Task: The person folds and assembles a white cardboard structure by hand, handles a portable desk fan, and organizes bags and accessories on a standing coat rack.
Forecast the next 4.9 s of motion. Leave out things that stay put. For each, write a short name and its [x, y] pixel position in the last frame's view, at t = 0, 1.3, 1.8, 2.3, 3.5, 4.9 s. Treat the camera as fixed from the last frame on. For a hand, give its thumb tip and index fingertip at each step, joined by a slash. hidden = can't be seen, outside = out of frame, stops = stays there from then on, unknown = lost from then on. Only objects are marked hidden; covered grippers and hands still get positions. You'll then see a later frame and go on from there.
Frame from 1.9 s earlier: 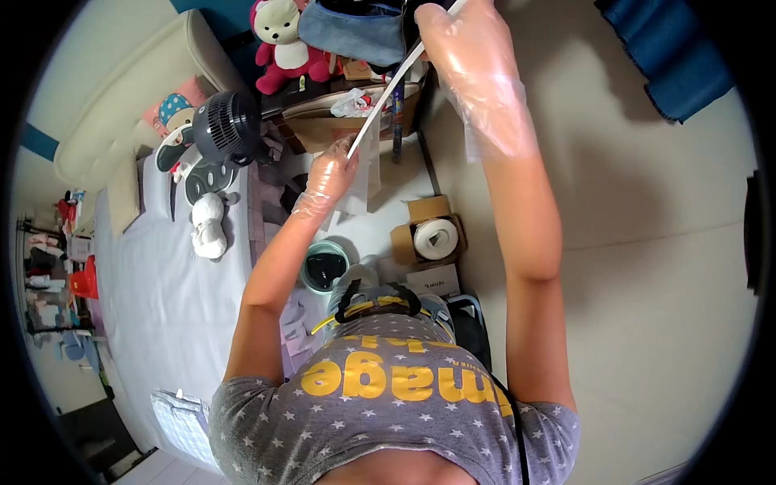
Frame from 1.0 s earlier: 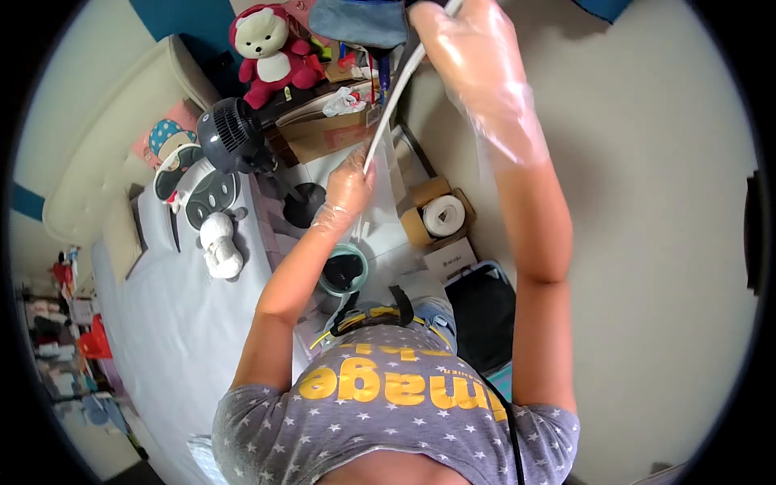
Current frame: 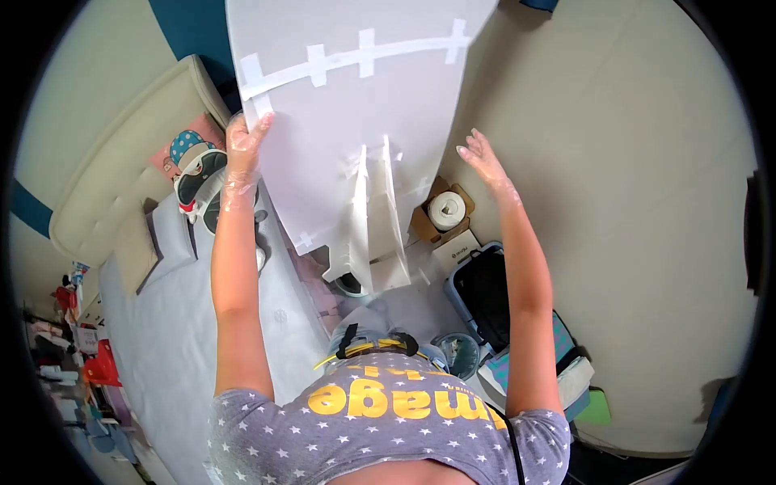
large white cardboard standee with support flaps: [358, 121] [557, 276] outside outside outside outside
left hand: [269, 115]/[274, 112] [500, 119]/[514, 118] [632, 389]/[640, 383] outside outside outside
right hand: [459, 151]/[474, 133] [673, 412]/[679, 405] unknown

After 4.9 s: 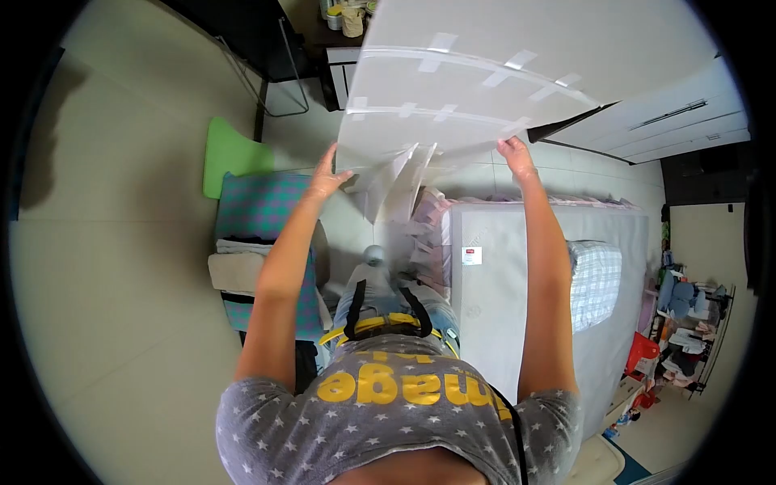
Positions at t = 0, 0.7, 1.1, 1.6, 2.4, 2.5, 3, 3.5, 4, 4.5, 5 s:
large white cardboard standee with support flaps: [443, 97] [425, 91] [386, 121] [376, 138] [374, 146] [375, 148] [372, 149] [372, 151] stops
left hand: [350, 173]/[336, 143] [347, 165]/[335, 171] [355, 164]/[347, 155] [360, 191]/[355, 184] [373, 185]/[367, 188] [372, 187]/[367, 185] [371, 185]/[367, 187] [375, 181]/[368, 175] stops
right hand: [497, 140]/[495, 137] [461, 201]/[471, 189] [407, 221]/[410, 207] [387, 184]/[391, 177] stops

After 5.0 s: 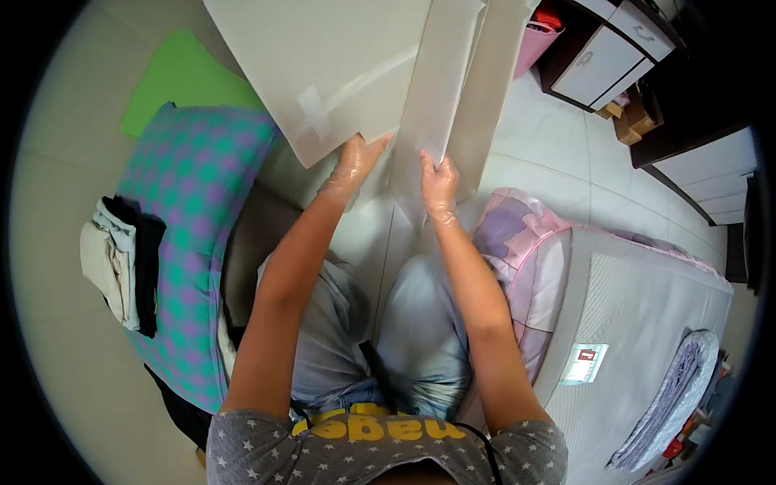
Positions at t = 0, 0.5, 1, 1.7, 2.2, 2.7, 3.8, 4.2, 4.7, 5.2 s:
large white cardboard standee with support flaps: [398, 73] [410, 81] [424, 88] [423, 95] [415, 98] [415, 101] [423, 101] [434, 100] [496, 120] [547, 143]
left hand: [390, 138]/[381, 123] [372, 168]/[365, 166] [369, 157]/[361, 155] [367, 150]/[361, 149] [361, 150]/[356, 146] [361, 154]/[356, 152] [363, 156]/[356, 151] [350, 208]/[337, 199] [347, 181]/[351, 179] [389, 205]/[391, 207]
right hand: [422, 153]/[428, 146] [418, 196]/[420, 193] [413, 189]/[417, 191] [410, 184]/[414, 181] [404, 185]/[408, 178] [409, 187]/[414, 179] [412, 188]/[417, 184] [417, 187]/[421, 186] [443, 198]/[448, 199] [468, 204]/[471, 203]

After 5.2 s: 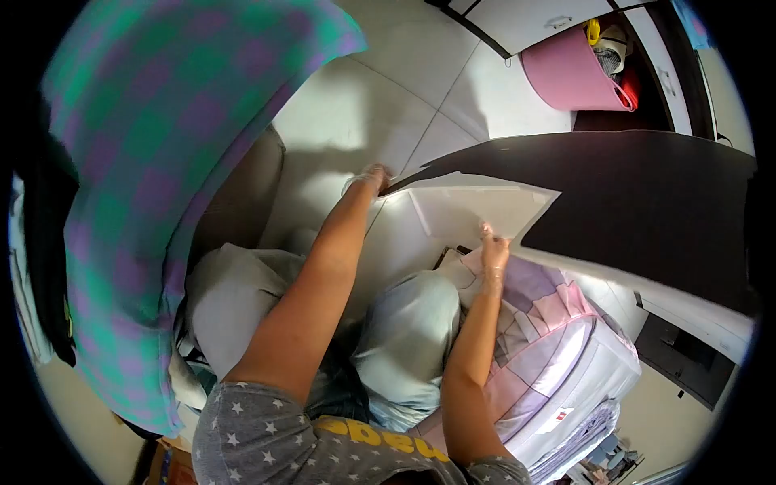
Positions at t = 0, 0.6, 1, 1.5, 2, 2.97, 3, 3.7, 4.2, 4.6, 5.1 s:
large white cardboard standee with support flaps: [588, 212] [578, 205] [567, 139] [541, 121] [498, 107] [490, 81] [489, 79] [494, 80] [506, 95] stops
left hand: [389, 179]/[388, 181] [375, 172]/[376, 172] [356, 166]/[364, 153] [380, 165]/[379, 152] [371, 166]/[370, 155] [408, 182]/[387, 153] [420, 191]/[398, 160] [436, 176]/[430, 153] [429, 153]/[421, 135] [425, 157]/[416, 143] [424, 161]/[416, 150]
right hand: [487, 226]/[488, 224] [480, 225]/[480, 225] [465, 210]/[466, 215] [459, 208]/[462, 212] [454, 210]/[458, 209] [429, 200]/[437, 184] [428, 198]/[435, 183] [523, 191]/[541, 186] [504, 195]/[511, 188] [500, 195]/[508, 186] [499, 199]/[508, 190]

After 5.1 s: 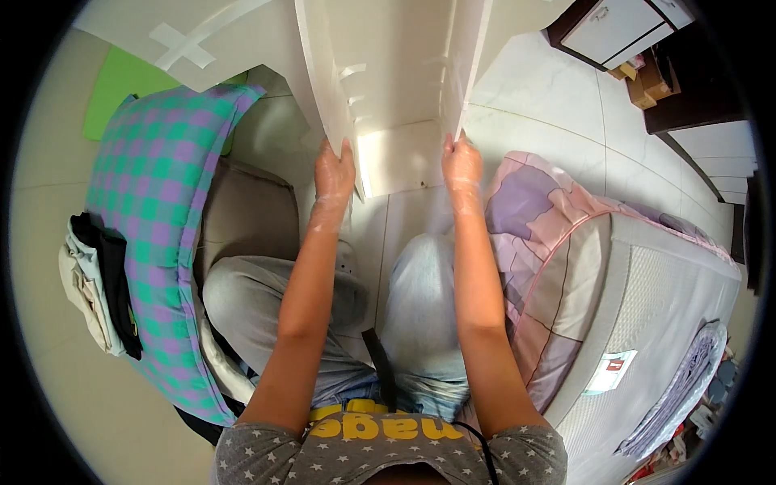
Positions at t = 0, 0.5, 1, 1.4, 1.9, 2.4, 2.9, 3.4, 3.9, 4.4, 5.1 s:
large white cardboard standee with support flaps: [382, 55] [384, 57] [378, 57] [386, 58] [360, 54] [371, 57] [384, 53] [389, 54] [398, 55] [418, 32] [410, 24]
left hand: [346, 143]/[341, 139] [349, 142]/[343, 136] [342, 141]/[337, 137] [343, 138]/[344, 136] [337, 137]/[341, 132] [337, 132]/[338, 125] [352, 147]/[342, 138] [361, 149]/[352, 146] [370, 137]/[357, 128] [315, 145]/[308, 125] [328, 94]/[327, 88]
right hand: [448, 138]/[457, 126] [449, 138]/[457, 125] [448, 141]/[455, 126] [448, 144]/[456, 127] [442, 141]/[451, 125] [446, 142]/[455, 126] [455, 140]/[463, 125] [452, 143]/[460, 127] [450, 144]/[458, 128] [413, 170]/[447, 157] [347, 130]/[356, 117]

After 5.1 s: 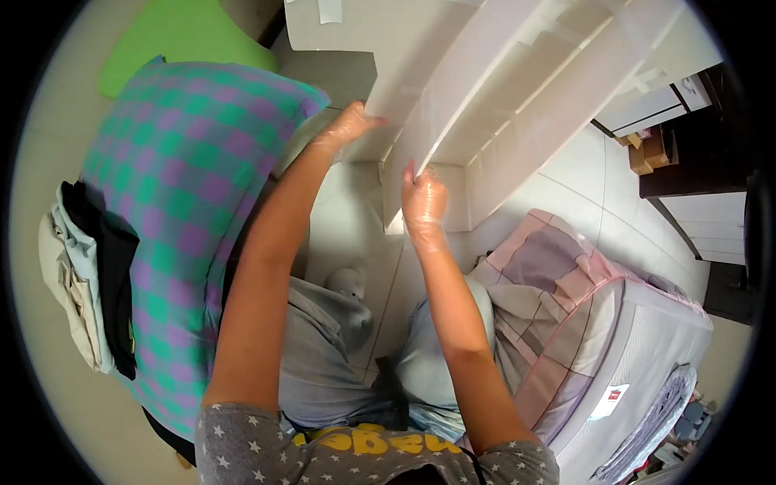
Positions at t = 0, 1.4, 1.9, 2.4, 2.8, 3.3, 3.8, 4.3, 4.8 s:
large white cardboard standee with support flaps: [491, 79] [486, 89] [468, 93] [481, 95] [498, 100] [504, 107] [505, 112] [510, 115] [500, 83]
left hand: [389, 122]/[384, 114] [394, 122]/[385, 115] [391, 124]/[388, 117] [397, 128]/[392, 122] [407, 135]/[400, 129] [408, 153]/[394, 154] [411, 155]/[402, 152] [411, 167]/[403, 159] [408, 168]/[397, 139]
right hand: [411, 166]/[421, 155] [422, 163]/[427, 162] [416, 154]/[422, 156] [428, 164]/[436, 163] [438, 177]/[444, 171] [431, 193]/[436, 189] [447, 197]/[453, 187] [440, 221]/[448, 202] [546, 214]/[563, 203]

